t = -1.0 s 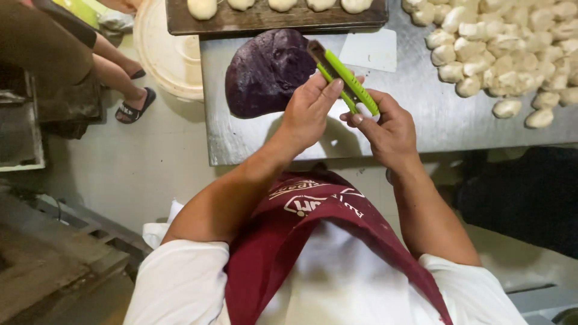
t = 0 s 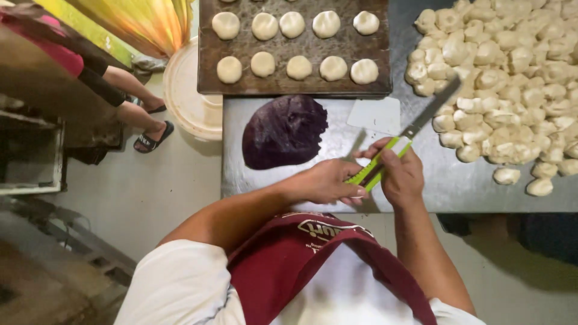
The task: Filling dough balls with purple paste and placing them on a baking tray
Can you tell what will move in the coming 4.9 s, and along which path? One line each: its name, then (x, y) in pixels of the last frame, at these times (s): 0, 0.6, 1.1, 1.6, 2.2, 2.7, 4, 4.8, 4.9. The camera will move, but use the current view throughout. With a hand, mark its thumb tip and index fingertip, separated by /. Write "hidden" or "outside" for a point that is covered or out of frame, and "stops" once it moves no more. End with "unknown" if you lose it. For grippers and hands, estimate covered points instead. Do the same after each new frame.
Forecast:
green-handled folding knife: (402, 140) (359, 150) (245, 72) (257, 83) (235, 79) (262, 73) (266, 72) (302, 86) (303, 90)
left hand: (363, 191)/(357, 185) (296, 9)/outside (196, 58)/(195, 51) (237, 101)/(230, 63) (223, 92)/(215, 67) (211, 65)/(210, 53) (241, 74)/(244, 61) (281, 85)/(284, 62) (280, 84)/(283, 63)
right hand: (386, 151)/(377, 142) (353, 154)/(353, 147) (248, 90)/(243, 65) (249, 90)/(252, 62) (241, 96)/(230, 71) (259, 85)/(255, 57) (266, 89)/(261, 62) (301, 96)/(299, 74) (303, 99)/(301, 78)

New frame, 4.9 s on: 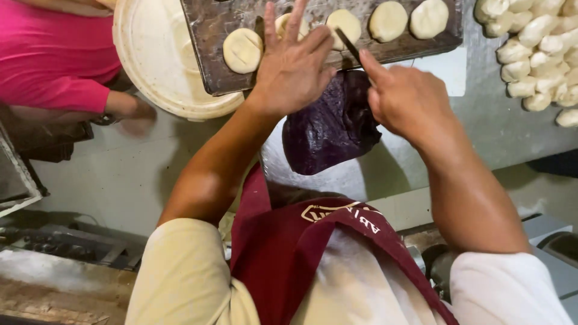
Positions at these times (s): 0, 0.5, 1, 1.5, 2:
green-handled folding knife: (372, 74) (432, 56) (438, 61) (463, 53) (486, 53)
left hand: (335, 68)/(335, 33) (377, 65)/(373, 29) (413, 55)/(400, 24) (432, 64)/(437, 28) (438, 61)/(437, 21)
right hand: (376, 90)/(365, 54) (431, 79)/(421, 37) (451, 74)/(433, 42) (475, 73)/(459, 34) (488, 76)/(472, 44)

